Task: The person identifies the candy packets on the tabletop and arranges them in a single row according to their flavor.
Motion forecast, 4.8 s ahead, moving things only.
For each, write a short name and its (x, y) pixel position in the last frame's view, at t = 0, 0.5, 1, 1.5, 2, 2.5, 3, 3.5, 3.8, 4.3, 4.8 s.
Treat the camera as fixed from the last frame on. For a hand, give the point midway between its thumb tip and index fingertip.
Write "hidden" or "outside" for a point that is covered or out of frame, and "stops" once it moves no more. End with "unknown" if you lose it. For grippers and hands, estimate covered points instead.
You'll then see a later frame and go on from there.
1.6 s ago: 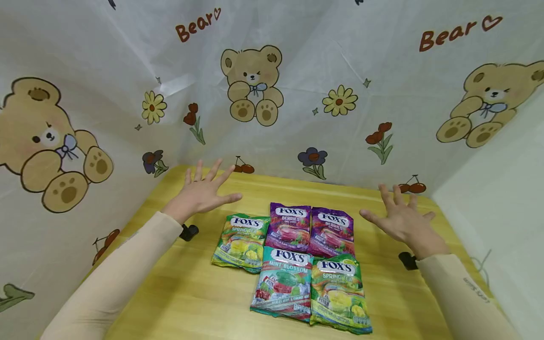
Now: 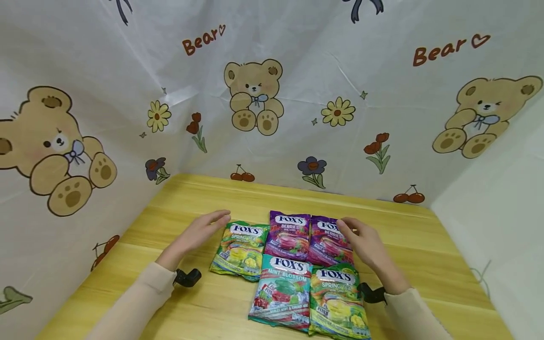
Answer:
green and yellow Fox's candy packet: (241, 249) (241, 249) (241, 249) (241, 249) (241, 249) (240, 250) (237, 247) (234, 243) (237, 238) (237, 223) (241, 213)
left hand: (231, 214) (230, 220) (229, 224) (230, 235) (230, 240) (229, 241) (225, 239) (225, 233) (226, 227) (223, 216) (228, 213)
right hand: (343, 222) (325, 226) (309, 229) (297, 233) (282, 234) (272, 235) (264, 234) (256, 237) (251, 234) (247, 227) (249, 218)

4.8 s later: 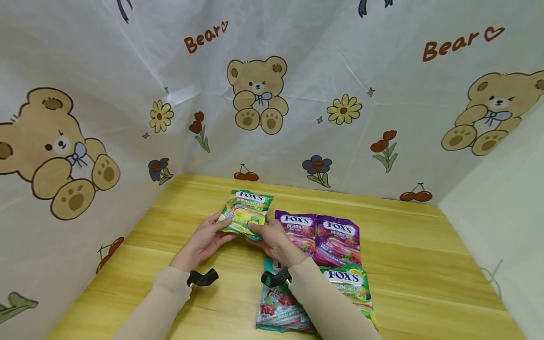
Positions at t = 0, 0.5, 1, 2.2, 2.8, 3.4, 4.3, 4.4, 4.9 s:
green and yellow Fox's candy packet: (246, 213) (240, 195) (236, 191) (237, 194) stops
left hand: (233, 213) (228, 198) (225, 193) (221, 197) (212, 198) (228, 200) (264, 224) (266, 226) (273, 231)
right hand: (254, 219) (250, 203) (250, 198) (254, 203) (257, 202) (259, 202) (298, 227) (304, 228) (318, 229)

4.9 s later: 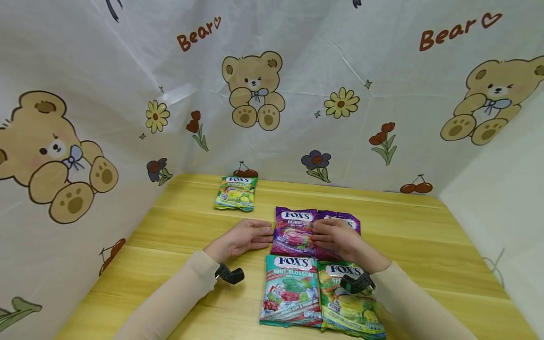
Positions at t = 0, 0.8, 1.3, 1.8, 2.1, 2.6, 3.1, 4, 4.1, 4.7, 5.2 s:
purple Fox's berries candy packet: (294, 231) (295, 230) (297, 230) (292, 228) (289, 228) (288, 226) (283, 215) (274, 196) stops
left hand: (273, 228) (276, 231) (283, 228) (277, 225) (275, 224) (276, 223) (272, 216) (262, 196) (261, 194) (257, 196) (255, 196)
right hand: (318, 225) (322, 226) (321, 226) (319, 226) (312, 229) (303, 229) (299, 220) (288, 198) stops

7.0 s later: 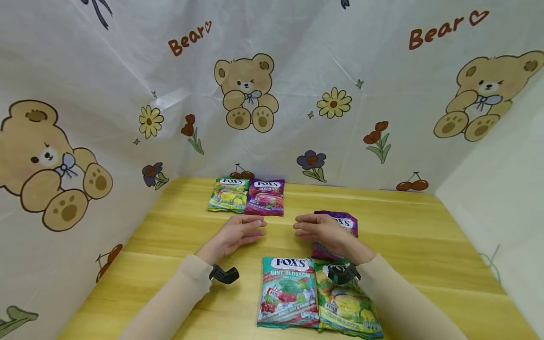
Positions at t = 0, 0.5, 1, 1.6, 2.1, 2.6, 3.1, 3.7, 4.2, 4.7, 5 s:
teal Fox's mint blossom candy packet: (288, 292) (288, 292) (288, 292) (288, 291) (280, 289) (280, 283) (288, 270) (294, 260) (298, 250) (300, 232) (301, 219)
left hand: (264, 221) (266, 236) (264, 251) (262, 273) (273, 278) (277, 273) (283, 260) (286, 251) (286, 243) (288, 226) (289, 216)
right hand: (302, 224) (315, 241) (322, 258) (325, 280) (315, 283) (309, 279) (305, 270) (309, 260) (312, 249) (314, 230) (315, 219)

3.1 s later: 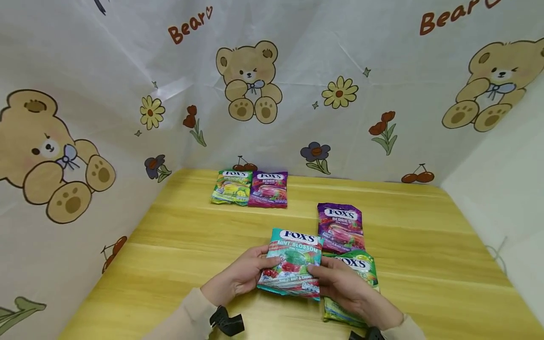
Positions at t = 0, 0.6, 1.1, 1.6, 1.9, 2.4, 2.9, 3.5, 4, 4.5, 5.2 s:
teal Fox's mint blossom candy packet: (292, 263) (298, 253) (302, 243) (304, 225) (305, 212) (305, 196) (304, 188) stops
left hand: (287, 253) (290, 244) (290, 236) (292, 219) (293, 209) (291, 194) (291, 185) (291, 185) (288, 183) (291, 187) (303, 217)
right hand: (309, 263) (313, 254) (316, 242) (317, 224) (319, 212) (323, 196) (323, 187) (326, 190) (331, 190) (332, 194) (357, 207)

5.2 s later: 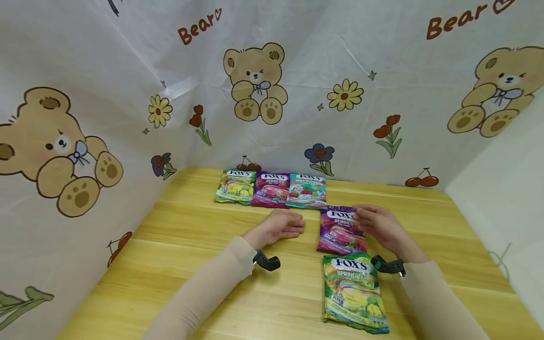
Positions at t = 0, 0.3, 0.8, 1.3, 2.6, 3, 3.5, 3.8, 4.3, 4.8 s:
purple Fox's berries candy packet: (342, 230) (342, 230) (342, 230) (350, 232) (356, 228) (351, 215) (349, 200) (351, 195) stops
left hand: (305, 217) (309, 220) (323, 224) (336, 228) (346, 226) (341, 212) (338, 200) (337, 195) (335, 198) (333, 200)
right hand: (360, 209) (372, 217) (371, 224) (361, 226) (368, 224) (366, 220) (366, 205) (366, 201) stops

